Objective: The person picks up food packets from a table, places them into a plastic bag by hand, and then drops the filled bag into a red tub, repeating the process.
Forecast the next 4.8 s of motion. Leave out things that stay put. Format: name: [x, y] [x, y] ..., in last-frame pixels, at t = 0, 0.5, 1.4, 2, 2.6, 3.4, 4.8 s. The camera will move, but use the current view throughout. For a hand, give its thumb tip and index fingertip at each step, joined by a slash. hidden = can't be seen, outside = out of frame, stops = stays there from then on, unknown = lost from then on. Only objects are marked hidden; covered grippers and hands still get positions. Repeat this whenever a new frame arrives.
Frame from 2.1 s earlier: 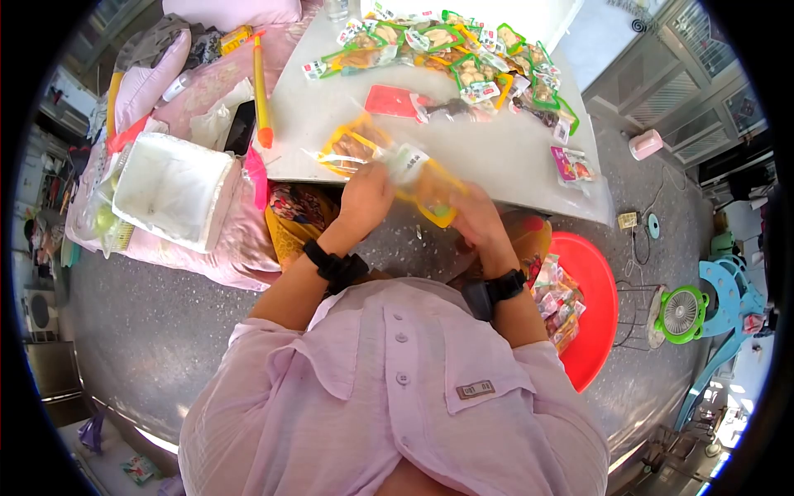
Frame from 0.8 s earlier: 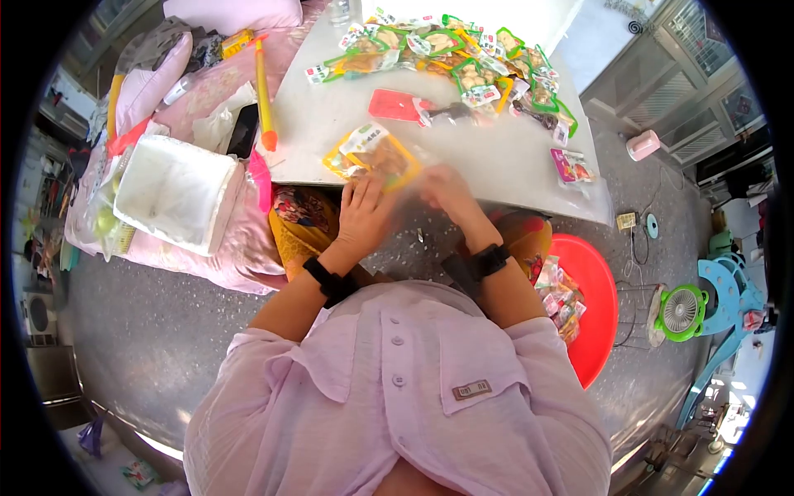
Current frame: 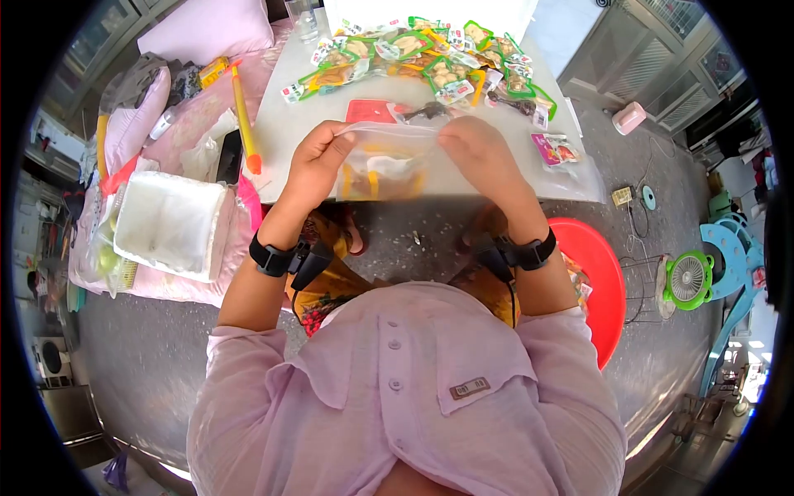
clear plastic bag: [385, 161] [420, 191] [470, 250] [579, 299] [534, 351] hidden hidden
yellow food packet: [386, 174] [416, 196] [541, 272] [576, 297] [534, 354] hidden hidden
left hand: [350, 137]/[357, 135] [399, 170]/[408, 164] [447, 239]/[456, 233] [374, 253]/[373, 251] [368, 258]/[365, 255] [323, 220]/[321, 214] [194, 229]/[192, 232]
right hand: [447, 140]/[447, 136] [460, 194]/[458, 186] [501, 271]/[500, 266] [599, 308]/[600, 310] [560, 359]/[559, 363] [526, 232]/[535, 221] [501, 227]/[503, 217]

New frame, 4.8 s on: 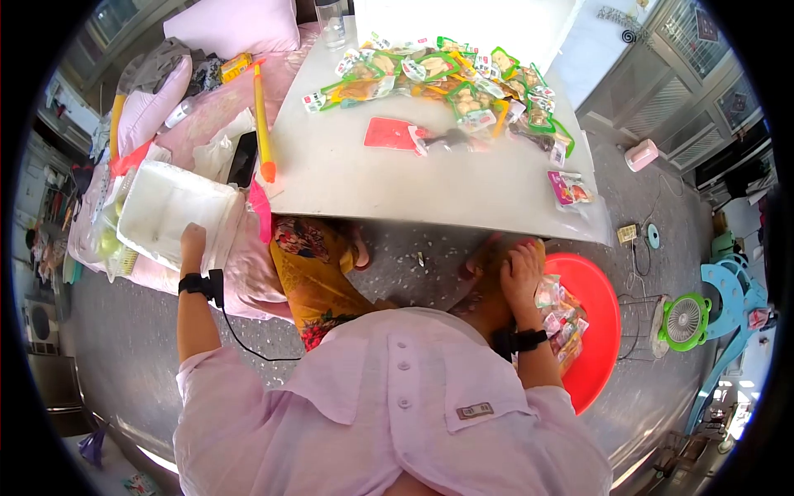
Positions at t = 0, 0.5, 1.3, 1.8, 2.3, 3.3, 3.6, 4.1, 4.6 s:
clear plastic bag: hidden [235, 162] [360, 178] [364, 173] [364, 178] [379, 185] [389, 187] [393, 184] [398, 187]
clear packet of dark food: [449, 139] [449, 139] [449, 139] [454, 138] [494, 156] [430, 207] [405, 189] [396, 180] [398, 179]
left hand: [200, 227]/[199, 229] [240, 184]/[235, 184] [388, 192]/[385, 177] [396, 201]/[395, 178] [397, 205]/[396, 190] [421, 209]/[420, 204] [424, 215]/[422, 212] [423, 224]/[422, 216] [381, 222]/[387, 211]
right hand: [509, 263]/[512, 253] [518, 252]/[521, 241] [419, 187]/[419, 176] [421, 149]/[429, 130] [501, 166]/[502, 154] [459, 215]/[455, 211] [437, 208]/[432, 209] [429, 205]/[426, 209] [438, 198]/[435, 201]

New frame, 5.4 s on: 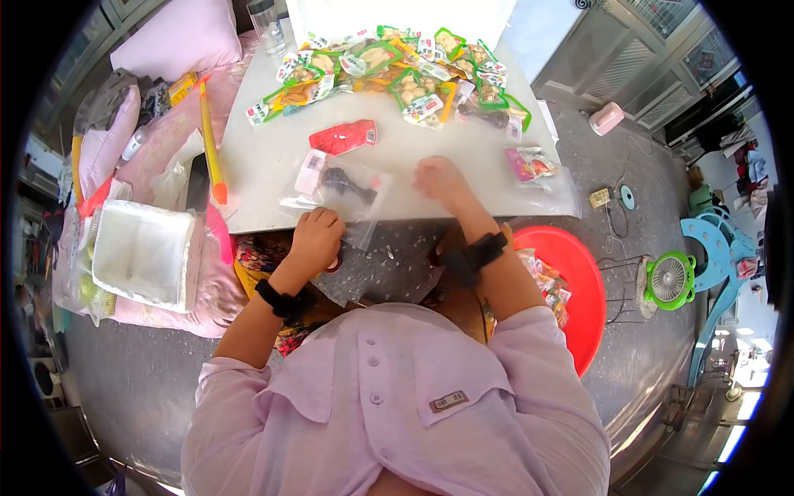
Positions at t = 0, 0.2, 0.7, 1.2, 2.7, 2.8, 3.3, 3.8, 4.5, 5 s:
clear plastic bag: [339, 195] [339, 192] [328, 189] [326, 189] [337, 196] [335, 195] [327, 201] [327, 186] stops
clear packet of dark food: [493, 118] [493, 118] [464, 124] [416, 161] [342, 206] [338, 206] [317, 213] [301, 198] stops
clear packet of dark food: hidden hidden [457, 91] [457, 91] [457, 91] [457, 91] [457, 91] [457, 91] [461, 87] [488, 119]
left hand: [334, 235]/[338, 230] [339, 234]/[342, 222] [367, 232]/[360, 205] [377, 234]/[363, 204] [376, 216]/[372, 214] [377, 217]/[372, 215] [373, 228]/[372, 221] [366, 212]/[362, 190] [362, 218]/[365, 201] [363, 222]/[363, 201]
right hand: [422, 169]/[419, 170] [477, 130]/[480, 122] [459, 131]/[472, 122] [442, 153]/[460, 151] [393, 209]/[387, 205] [391, 206]/[383, 207] [368, 210]/[363, 214] [458, 150]/[456, 149] [460, 108]/[460, 104] [511, 131]/[511, 121]

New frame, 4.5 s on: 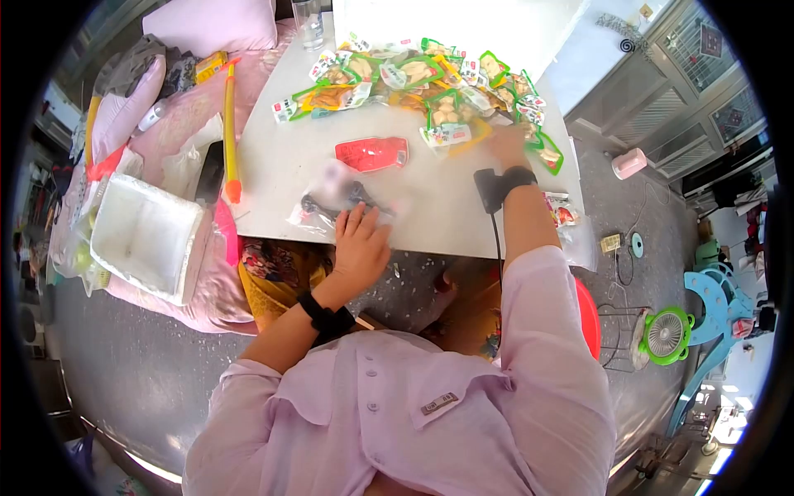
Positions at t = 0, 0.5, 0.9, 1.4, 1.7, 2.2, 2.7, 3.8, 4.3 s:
clear plastic bag: [344, 206] [345, 205] [348, 205] [347, 206] [343, 208] [351, 212] [354, 204] [382, 289] [497, 318]
clear packet of dark food: [499, 118] [526, 161] [465, 260] [429, 253] [417, 240] [379, 226] [370, 211] hidden hidden
left hand: [381, 246]/[387, 229] [382, 250]/[385, 229] [382, 247]/[378, 242] [377, 242]/[375, 240] [380, 248]/[379, 243] [385, 256]/[382, 251] [395, 257]/[395, 252] [386, 292]/[400, 283] [396, 282]/[404, 273]
right hand: [494, 139]/[495, 135] [546, 177]/[547, 167] [511, 272]/[502, 250] [473, 262]/[465, 242] [450, 258]/[446, 239] [400, 255]/[395, 256] [398, 228]/[392, 219] [428, 329]/[444, 288] [538, 337]/[543, 336]

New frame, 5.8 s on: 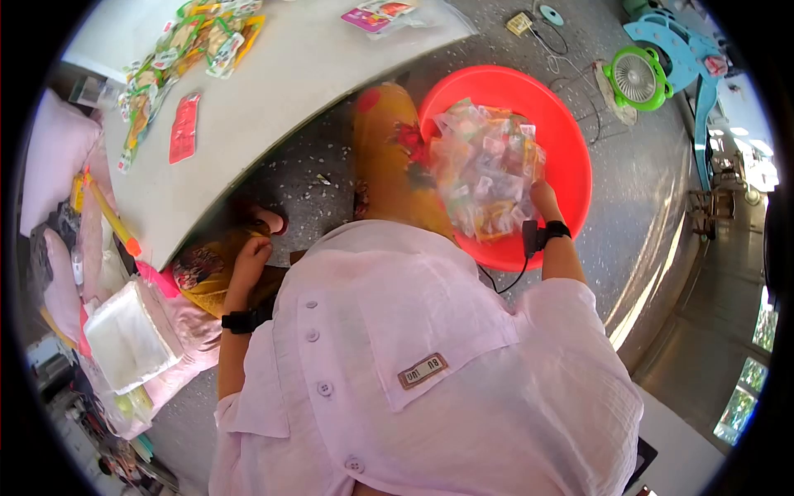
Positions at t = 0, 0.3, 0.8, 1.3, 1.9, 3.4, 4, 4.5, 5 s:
yellow food packet: [246, 41] [246, 41] [246, 41] [246, 41] [246, 41] [246, 41] [246, 41] [243, 32] [259, 81]
left hand: [269, 248]/[270, 245] [215, 260]/[213, 255] [144, 334]/[138, 335] [148, 328]/[149, 329] [142, 329]/[145, 330] [202, 175]/[201, 173] [209, 166]/[206, 163] [210, 166]/[205, 161] [220, 159]/[218, 161]
right hand: [534, 186]/[534, 186] [454, 115]/[455, 105] [383, 121]/[385, 103] [380, 122]/[383, 104] [381, 122]/[383, 104] [212, 152]/[208, 138] [232, 95]/[229, 90] [232, 69]/[233, 67] [268, 59]/[262, 55]

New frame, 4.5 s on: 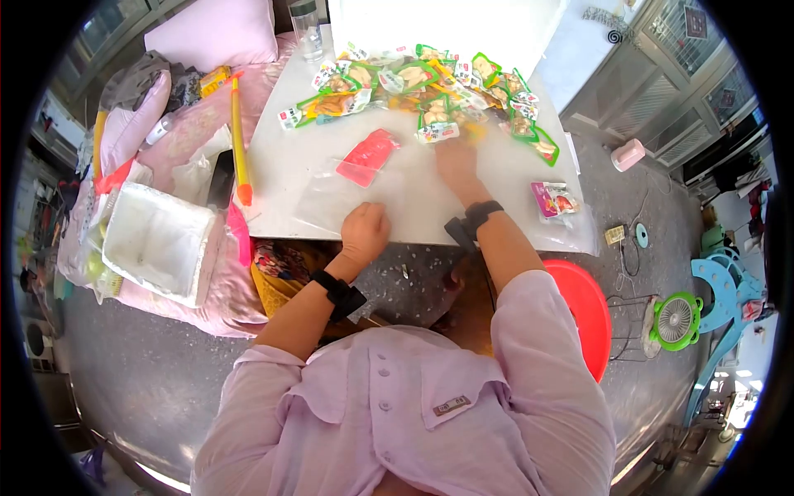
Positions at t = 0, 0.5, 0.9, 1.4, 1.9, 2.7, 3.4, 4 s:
clear plastic bag: [344, 201] [348, 208] [356, 213] [359, 214] [359, 218] [360, 208] [348, 204] [349, 200]
yellow food packet: [466, 131] [468, 195] [452, 204] [440, 221] [410, 219] [380, 204] [361, 197] [361, 197]
left hand: [382, 216]/[382, 209] [394, 219]/[390, 218] [409, 221]/[404, 218] [410, 226]/[408, 222] [410, 231]/[412, 224] [408, 232]/[407, 228] [395, 228]/[392, 220] [393, 224]/[390, 222]
right hand: [441, 153]/[441, 151] [491, 192]/[487, 183] [478, 211]/[475, 203] [466, 225]/[462, 215] [434, 233]/[428, 230] [412, 218]/[407, 222] [445, 199]/[445, 201] [437, 105]/[447, 97]

